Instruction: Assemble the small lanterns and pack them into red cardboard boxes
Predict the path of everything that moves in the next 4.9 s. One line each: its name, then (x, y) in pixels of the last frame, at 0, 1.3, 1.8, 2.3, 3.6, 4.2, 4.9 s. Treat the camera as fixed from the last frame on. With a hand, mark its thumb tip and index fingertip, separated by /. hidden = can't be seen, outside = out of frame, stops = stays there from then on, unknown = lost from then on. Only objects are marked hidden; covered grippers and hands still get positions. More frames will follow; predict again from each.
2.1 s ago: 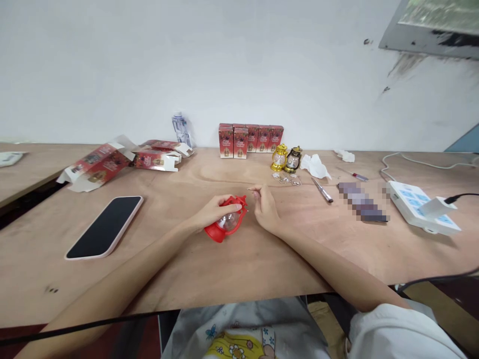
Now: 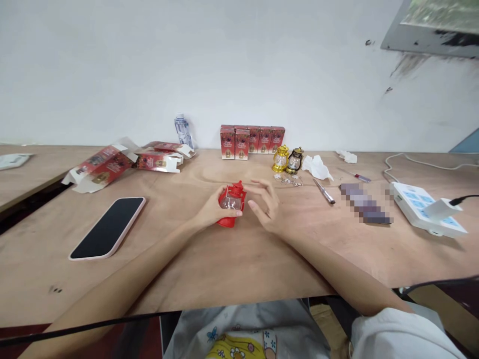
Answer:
small red lantern: (231, 204) hidden (265, 182) stops
red cardboard lantern box: (159, 162) (159, 162) (168, 158) (226, 187) (233, 190) (230, 191) (223, 193)
left hand: (244, 214)/(237, 190) (182, 177)/(178, 172) (185, 180)/(184, 162) (223, 210)/(225, 198) (223, 211)/(229, 197) (232, 220)/(237, 209) (229, 213)/(236, 210)

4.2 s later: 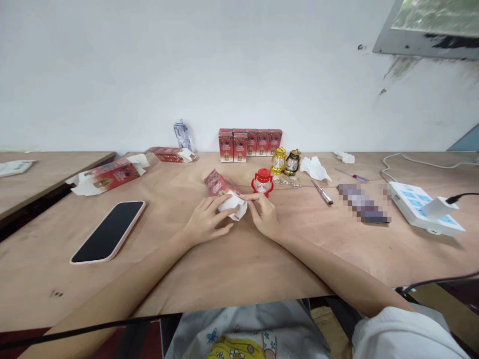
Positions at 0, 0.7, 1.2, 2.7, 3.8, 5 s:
red cardboard lantern box: (225, 192) (217, 194) (213, 196) (204, 207) (205, 206) (227, 196)
left hand: (230, 221)/(236, 211) (228, 215)/(234, 211) (232, 221)/(234, 214) (223, 219)/(226, 219) (226, 229)/(229, 216) (231, 225)/(222, 193)
right hand: (250, 202)/(245, 201) (235, 221)/(228, 206) (241, 209)/(243, 198) (230, 224)/(229, 217) (228, 222)/(235, 217) (230, 223)/(232, 201)

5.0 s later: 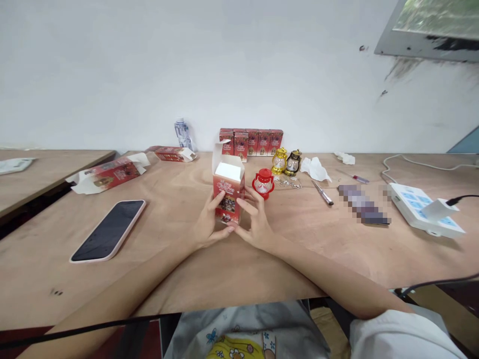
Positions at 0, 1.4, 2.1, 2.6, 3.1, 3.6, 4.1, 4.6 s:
small red lantern: (263, 183) (263, 185) (241, 148) (245, 159) (211, 174) (223, 168) (234, 165) (232, 174)
red cardboard lantern box: (228, 195) (232, 197) (231, 201) (231, 198) (225, 205) (225, 205) (231, 200) (230, 201)
right hand: (231, 223)/(233, 200) (257, 187)/(262, 178) (234, 135)/(232, 138) (236, 164)/(244, 142) (217, 188)/(205, 165) (210, 184)/(216, 153) (224, 172)/(231, 155) (234, 185)/(230, 166)

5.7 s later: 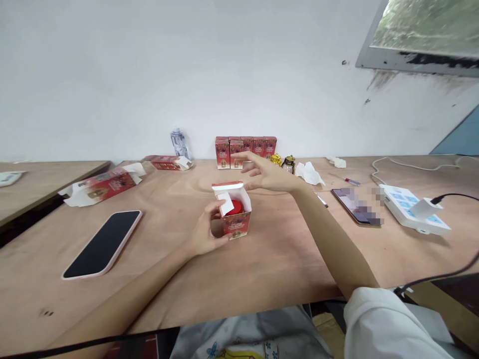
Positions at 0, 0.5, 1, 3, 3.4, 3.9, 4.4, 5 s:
red cardboard lantern box: (236, 218) (236, 220) (237, 221) (246, 155) stops
small gold lantern: (275, 162) (275, 162) (275, 162) (275, 162) (275, 162) (275, 162) (270, 169) (227, 189)
left hand: (231, 235)/(224, 203) (232, 236)/(225, 202) (232, 235)/(225, 198) (253, 182)/(265, 189) (239, 200)/(240, 191) (239, 200)/(240, 192) (239, 200)/(240, 193) (239, 197)/(226, 173)
right hand: (244, 190)/(231, 160) (241, 191)/(225, 177) (219, 197)/(213, 181) (250, 166)/(251, 145) (244, 166)/(253, 144) (245, 163)/(253, 144) (269, 157)/(270, 156) (243, 173)/(237, 185)

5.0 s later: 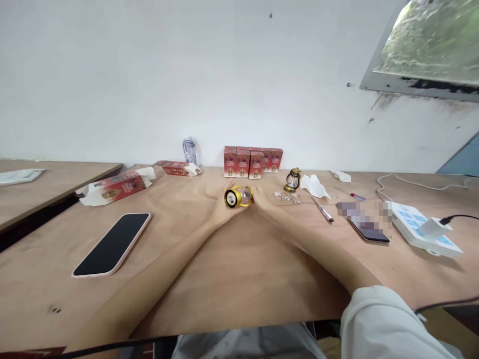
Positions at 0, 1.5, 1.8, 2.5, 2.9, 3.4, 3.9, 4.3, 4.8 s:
small gold lantern: (239, 197) (192, 200) (202, 202) (219, 205) (229, 209) (230, 214) (233, 217) (235, 217) (238, 218)
left hand: (245, 206)/(234, 182) (214, 207)/(204, 200) unknown
right hand: (250, 183)/(244, 194) (267, 202)/(269, 196) (264, 209)/(263, 201) (250, 225)/(243, 213) (249, 223)/(248, 219) (250, 224)/(249, 223) (251, 221)/(247, 219) (251, 224)/(245, 224) (252, 225)/(245, 225)

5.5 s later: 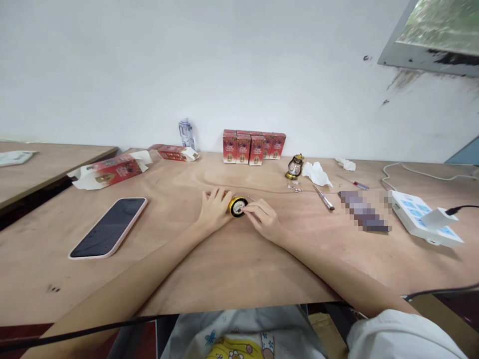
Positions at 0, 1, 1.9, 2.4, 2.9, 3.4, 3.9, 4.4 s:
left hand: (235, 209)/(234, 196) (235, 207)/(235, 190) (240, 210)/(244, 193) (241, 214)/(245, 196) (240, 215)/(242, 195) (238, 214)/(240, 194) (228, 210)/(234, 192) (228, 211)/(236, 197)
right hand: (248, 213)/(240, 213) (248, 209)/(245, 211) (251, 204)/(255, 200) (249, 204)/(254, 201) (248, 205)/(254, 201) (251, 200)/(256, 200) (255, 209)/(251, 204) (259, 209)/(250, 207)

